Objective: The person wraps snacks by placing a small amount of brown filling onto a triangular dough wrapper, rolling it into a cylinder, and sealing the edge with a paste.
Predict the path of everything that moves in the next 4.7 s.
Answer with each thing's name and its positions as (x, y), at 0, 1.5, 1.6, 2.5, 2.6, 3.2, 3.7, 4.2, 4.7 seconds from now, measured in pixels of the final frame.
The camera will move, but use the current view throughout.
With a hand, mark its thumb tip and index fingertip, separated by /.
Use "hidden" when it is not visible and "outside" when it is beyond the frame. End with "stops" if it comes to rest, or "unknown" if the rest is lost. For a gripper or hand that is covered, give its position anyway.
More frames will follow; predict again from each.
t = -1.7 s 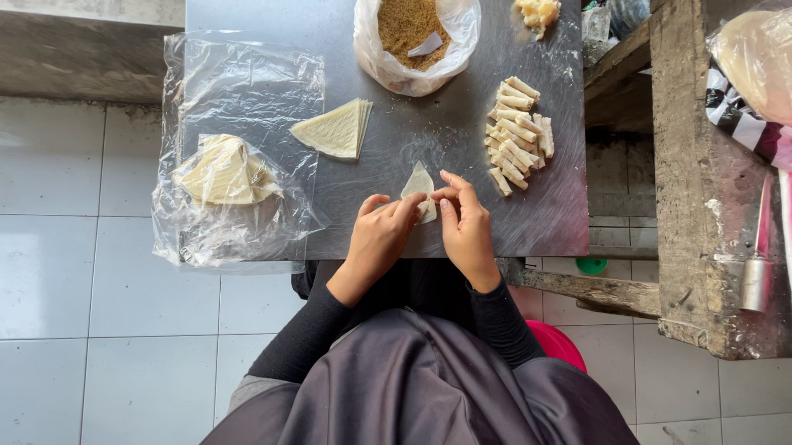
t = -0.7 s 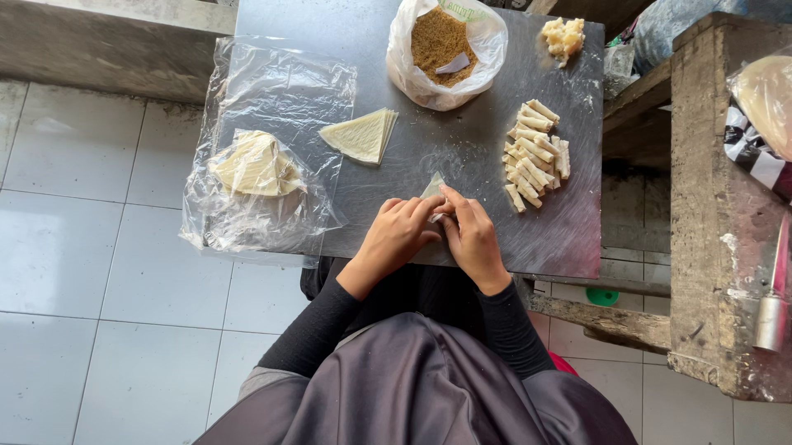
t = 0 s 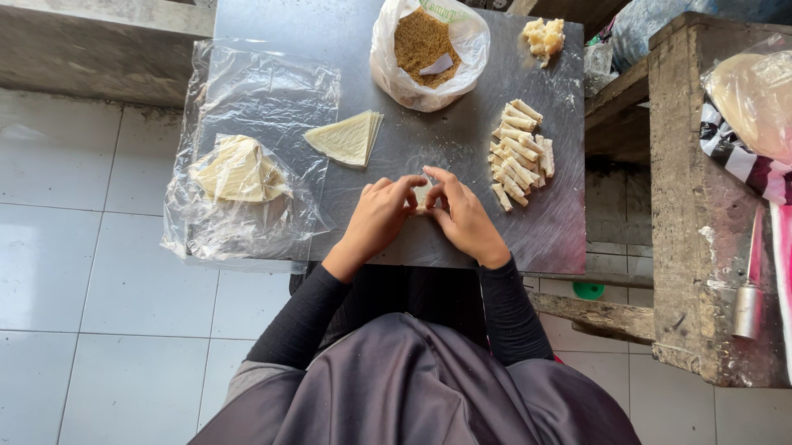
triangular dough wrapper: (422, 197) (422, 191) (423, 194) (421, 195) (421, 198) (420, 195) (430, 190) (435, 195) (445, 209)
left hand: (415, 208)/(424, 181) (415, 197)/(416, 173) (414, 204)/(416, 184) (414, 200)/(415, 182) (416, 207)/(412, 187) (416, 192)/(405, 158) (420, 198)/(415, 176) (434, 210)/(412, 172) (443, 219)/(414, 180)
right hand: (427, 210)/(426, 167) (427, 200)/(435, 164) (429, 205)/(436, 170) (427, 201)/(431, 177) (426, 203)/(437, 178) (454, 171)/(473, 151) (457, 216)/(464, 183) (445, 242)/(441, 195) (451, 220)/(453, 207)

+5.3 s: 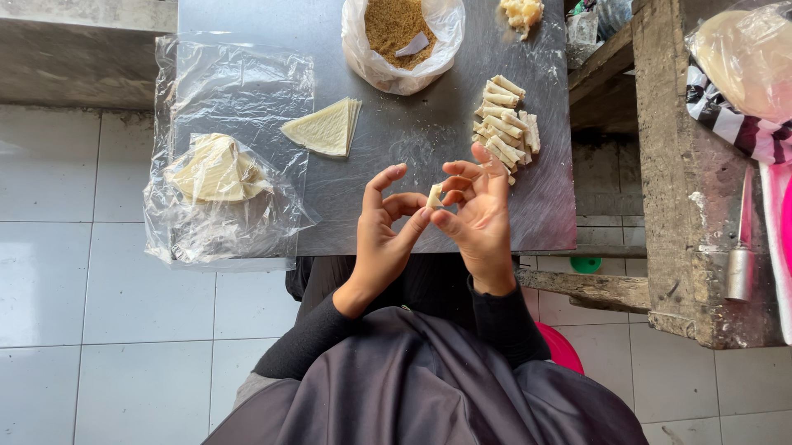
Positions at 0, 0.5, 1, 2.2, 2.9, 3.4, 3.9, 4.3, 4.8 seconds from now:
triangular dough wrapper: hidden hidden hidden (397, 167) (415, 184) (413, 191) stops
left hand: (429, 212)/(402, 170) (427, 216)/(410, 174) (403, 191)/(376, 150) (411, 185)/(415, 164) (405, 209)/(411, 191) (400, 206)/(391, 183) stops
right hand: (437, 214)/(475, 146) (446, 206)/(455, 151) (506, 150)/(550, 114) (560, 62)/(535, 30) (555, 63)/(541, 39) (444, 179)/(413, 161) (436, 169)/(409, 151) (423, 181)/(403, 160) (433, 154)/(419, 138)

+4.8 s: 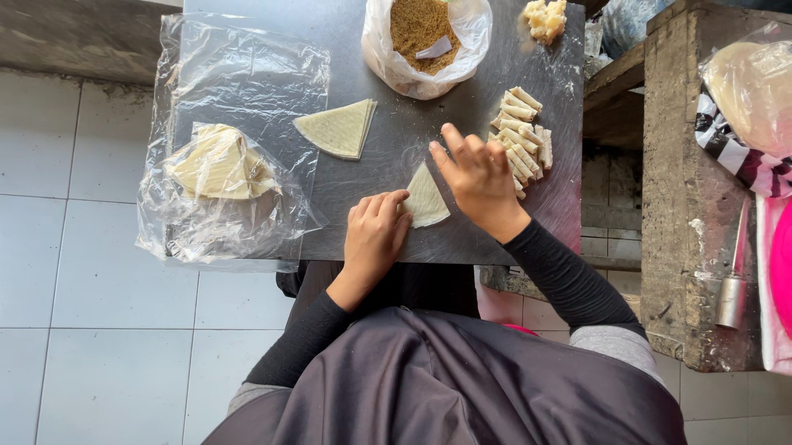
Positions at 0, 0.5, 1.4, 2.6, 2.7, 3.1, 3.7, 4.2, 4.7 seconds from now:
small white scoop: (434, 49) (434, 49) (428, 49) hidden hidden (406, 32) (452, 36) (452, 174) hidden
left hand: (408, 215)/(404, 192) (407, 215)/(403, 192) (408, 215)/(401, 190) (397, 214)/(392, 186) (396, 214)/(394, 187) (404, 220)/(397, 188) (402, 221)/(390, 187) stops
right hand: (447, 165)/(435, 147) (443, 175)/(431, 161) (440, 44)/(425, 16) (425, 21)/outside (419, 24)/outside (423, 31)/outside (467, 39)/outside (471, 181)/(478, 145) (434, 215)/(423, 187)

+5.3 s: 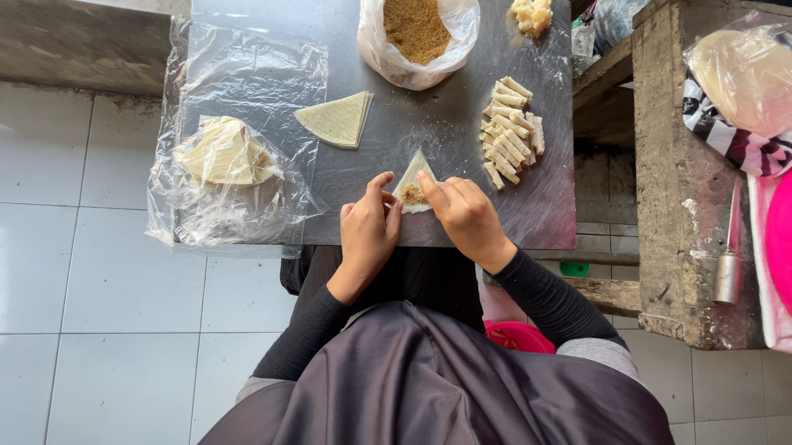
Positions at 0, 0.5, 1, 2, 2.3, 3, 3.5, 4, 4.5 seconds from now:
small white scoop: hidden hidden hidden (436, 37) (424, 52) stops
left hand: (398, 205)/(389, 176) (392, 201)/(396, 173) (405, 200)/(402, 174) (407, 215)/(389, 175) (402, 212)/(394, 180) (417, 203)/(411, 175) (412, 197)/(408, 168) (408, 199)/(404, 169) (410, 205)/(420, 177)
right hand: (435, 200)/(422, 170) (436, 201)/(422, 170) (448, 198)/(431, 167) (456, 34)/(451, 5) (427, 52)/(431, 6) (455, 208)/(469, 177) (445, 202)/(458, 174) (431, 197)/(441, 169) (431, 205)/(432, 159)

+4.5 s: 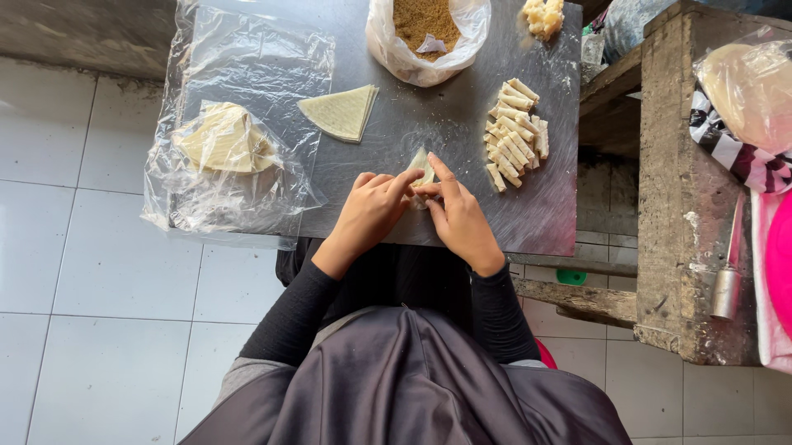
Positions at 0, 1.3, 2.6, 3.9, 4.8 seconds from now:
left hand: (408, 200)/(419, 171) (410, 186)/(418, 164) (412, 181)/(421, 154) (420, 172)/(406, 144) (416, 180)/(420, 159)
right hand: (429, 201)/(432, 154) (418, 207)/(435, 155) (426, 185)/(430, 133) (426, 172)/(440, 137) (430, 179)/(438, 140)

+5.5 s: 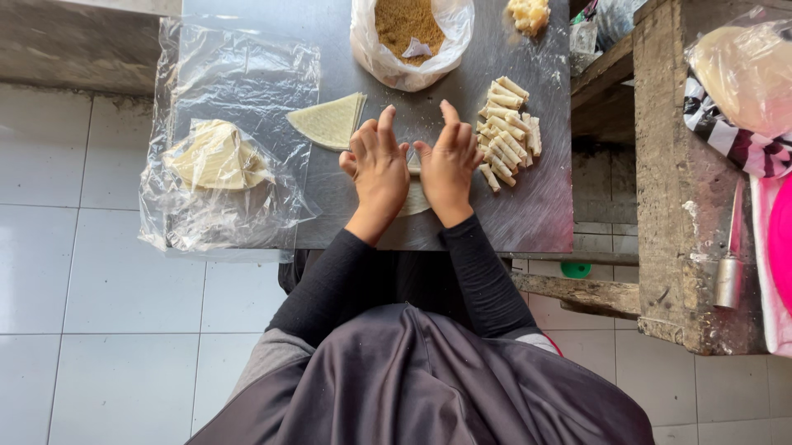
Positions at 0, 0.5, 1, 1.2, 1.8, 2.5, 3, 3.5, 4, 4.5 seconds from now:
triangular dough wrapper: (413, 166) (429, 146) hidden hidden hidden hidden hidden hidden hidden hidden
small white scoop: (417, 49) (417, 49) (417, 49) (417, 49) (417, 49) (417, 49) (409, 26) (405, 43) (409, 40) (414, 36)
left hand: (404, 148)/(387, 108) (400, 183)/(389, 143) (401, 202)/(401, 172) (401, 203)/(398, 169) stops
right hand: (417, 144)/(449, 105) (445, 149)/(458, 112) (530, 116)/(530, 82) (452, 180)/(421, 149) (438, 175)/(414, 150) (452, 91)/(446, 67) (418, 7)/outside (413, 33)/(396, 17) (408, 26)/(396, 17) (422, 35)/outside

